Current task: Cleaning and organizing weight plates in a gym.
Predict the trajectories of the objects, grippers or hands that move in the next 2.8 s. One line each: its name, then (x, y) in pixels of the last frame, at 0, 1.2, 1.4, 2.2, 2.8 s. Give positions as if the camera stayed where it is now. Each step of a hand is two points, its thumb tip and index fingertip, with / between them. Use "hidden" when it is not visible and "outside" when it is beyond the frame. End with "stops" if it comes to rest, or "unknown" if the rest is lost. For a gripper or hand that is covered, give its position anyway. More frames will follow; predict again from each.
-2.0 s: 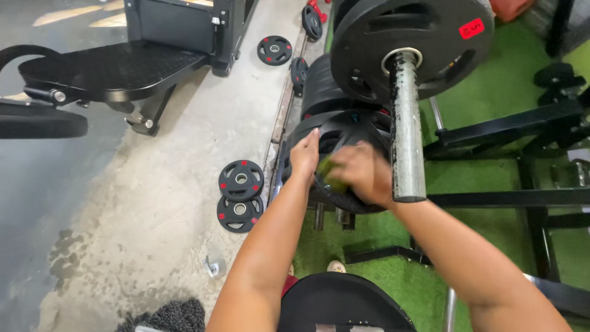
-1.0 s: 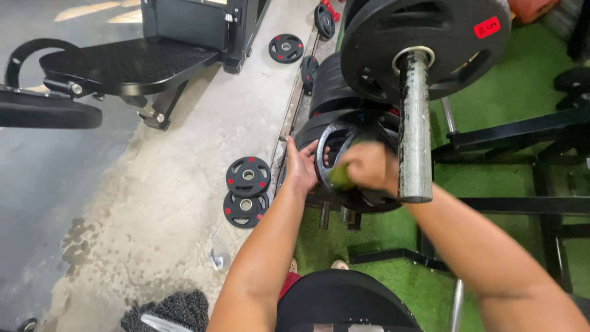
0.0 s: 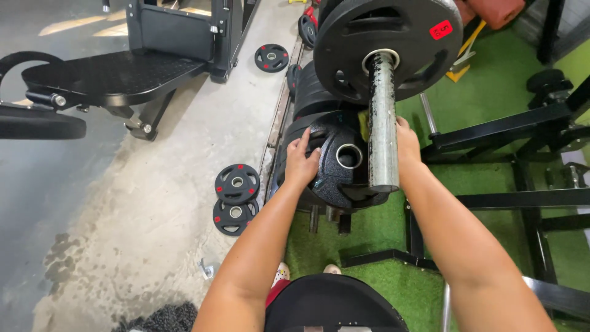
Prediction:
green cleaning cloth: hidden (359, 169) (349, 164) (414, 153) hidden
black weight plate with blue markings: (348, 157) (350, 161) (354, 162) (356, 160) (372, 220)
left hand: (319, 151)/(308, 129) (310, 147)/(304, 139) (314, 146)/(308, 138) (316, 140)/(315, 145) (343, 192)/(332, 188)
right hand: (375, 129)/(379, 121) (379, 180)/(359, 169) (361, 163)/(350, 156) (403, 162)/(421, 155) (424, 222)/(406, 217)

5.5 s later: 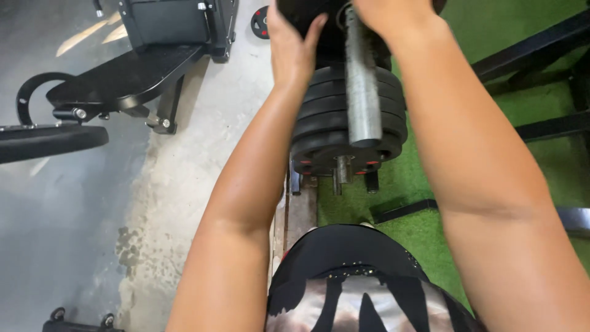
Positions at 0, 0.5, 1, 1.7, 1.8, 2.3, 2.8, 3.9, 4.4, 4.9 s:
green cleaning cloth: hidden hidden (432, 16) (414, 47) (388, 60) (250, 66) (276, 144) (300, 186) (288, 217) (277, 243)
black weight plate with blue markings: (350, 17) (354, 7) outside (360, 1) outside outside stops
black weight plate with red labels: (254, 157) (254, 157) (254, 157) (254, 157) (254, 157) (254, 157) (254, 157) (275, 187) (262, 230) (242, 264)

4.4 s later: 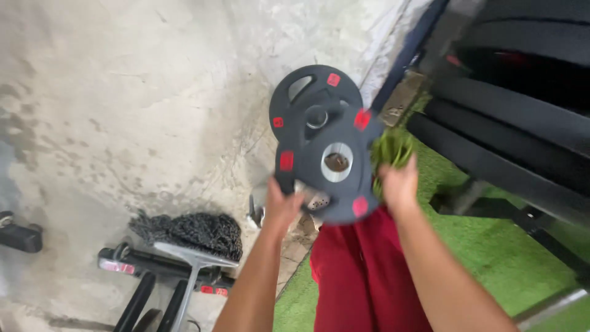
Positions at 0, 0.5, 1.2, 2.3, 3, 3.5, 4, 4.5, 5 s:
green cleaning cloth: (392, 154) (489, 305) hidden hidden hidden hidden hidden hidden hidden
black weight plate with red labels: (336, 163) (354, 272) outside outside outside hidden hidden outside outside
left hand: (300, 194)/(275, 176) outside/(295, 319) unknown
right hand: (382, 168)/(400, 141) (473, 323)/(494, 276) unknown

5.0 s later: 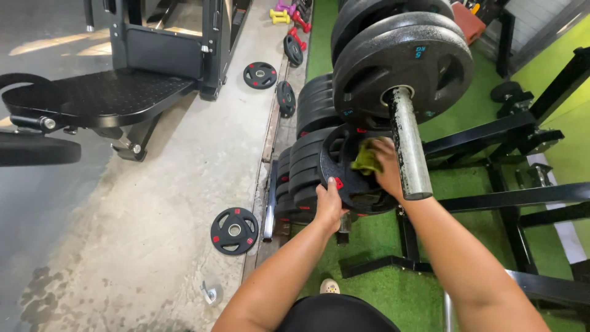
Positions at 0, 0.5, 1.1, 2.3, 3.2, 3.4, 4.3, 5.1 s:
green cleaning cloth: (367, 159) (357, 150) (384, 185) (377, 151) (392, 203) (365, 154) (351, 159) (418, 177)
black weight plate with red labels: (365, 166) (364, 165) (367, 172) (366, 174) (363, 175) (362, 173) (357, 180) (357, 187)
left hand: (331, 178)/(332, 180) (327, 177)/(329, 182) (330, 161)/(321, 160) (333, 186)/(331, 186) (316, 179)/(333, 186) (316, 177)/(335, 187) (311, 181)/(327, 189) (306, 169)/(322, 187)
right hand: (374, 163)/(369, 149) (366, 151)/(368, 138) (391, 191)/(390, 179) (389, 152)/(392, 140) (405, 210)/(395, 195) (372, 157)/(369, 142) (354, 162)/(354, 147) (424, 181)/(416, 175)

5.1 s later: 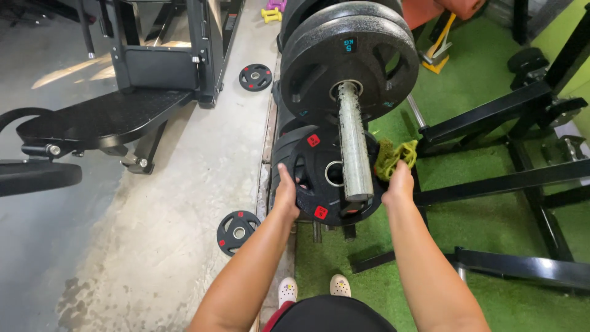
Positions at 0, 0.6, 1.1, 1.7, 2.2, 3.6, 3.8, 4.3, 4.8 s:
green cleaning cloth: (394, 157) (464, 224) (440, 202) (405, 153) (356, 157) (381, 155) (367, 165) (328, 190) (325, 188)
black weight plate with red labels: (335, 174) (381, 240) (373, 215) (345, 165) (340, 161) (332, 167) (331, 165) (335, 163) (339, 162)
left hand: (282, 163)/(302, 179) (314, 208)/(322, 223) (322, 211)/(326, 186) (304, 165)/(301, 139) (304, 159)/(294, 138) (298, 161)/(290, 141) (294, 167)/(282, 165) (292, 152)/(285, 150) (299, 148)/(295, 153)
right hand: (399, 159)/(393, 155) (489, 230)/(458, 221) (457, 203)/(441, 193) (408, 154)/(398, 146) (363, 166)/(361, 148) (358, 177)/(361, 155) (360, 178)/(360, 155) (334, 219)/(319, 189) (307, 220)/(298, 194)

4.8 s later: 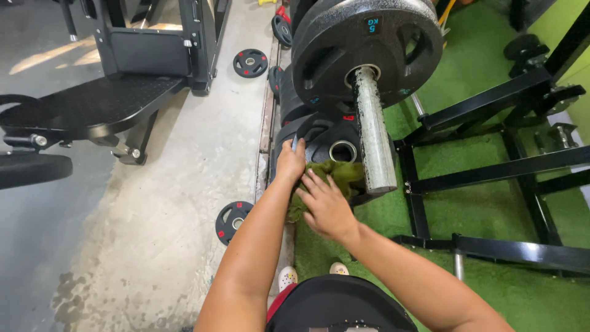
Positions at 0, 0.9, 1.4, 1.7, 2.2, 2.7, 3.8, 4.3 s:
green cleaning cloth: (330, 181) (332, 178) (332, 177) (341, 185) (322, 153) (314, 146) (353, 206) (332, 148)
black weight plate with red labels: (342, 154) (336, 158) (329, 156) (330, 168) (331, 168) (330, 166) (327, 172) (325, 174)
left hand: (302, 139)/(296, 144) (298, 141)/(289, 140) (307, 179)/(281, 182) (290, 162)/(281, 156) (296, 157)/(285, 148) (288, 161)/(280, 155) (285, 153)/(284, 153) (283, 154)/(284, 154)
right hand: (311, 214)/(302, 186) (381, 180)/(378, 160) (327, 203)/(324, 178) (361, 203)/(343, 180) (298, 175)/(293, 151) (295, 166)/(290, 149) (355, 231)/(345, 203) (309, 153)/(310, 134)

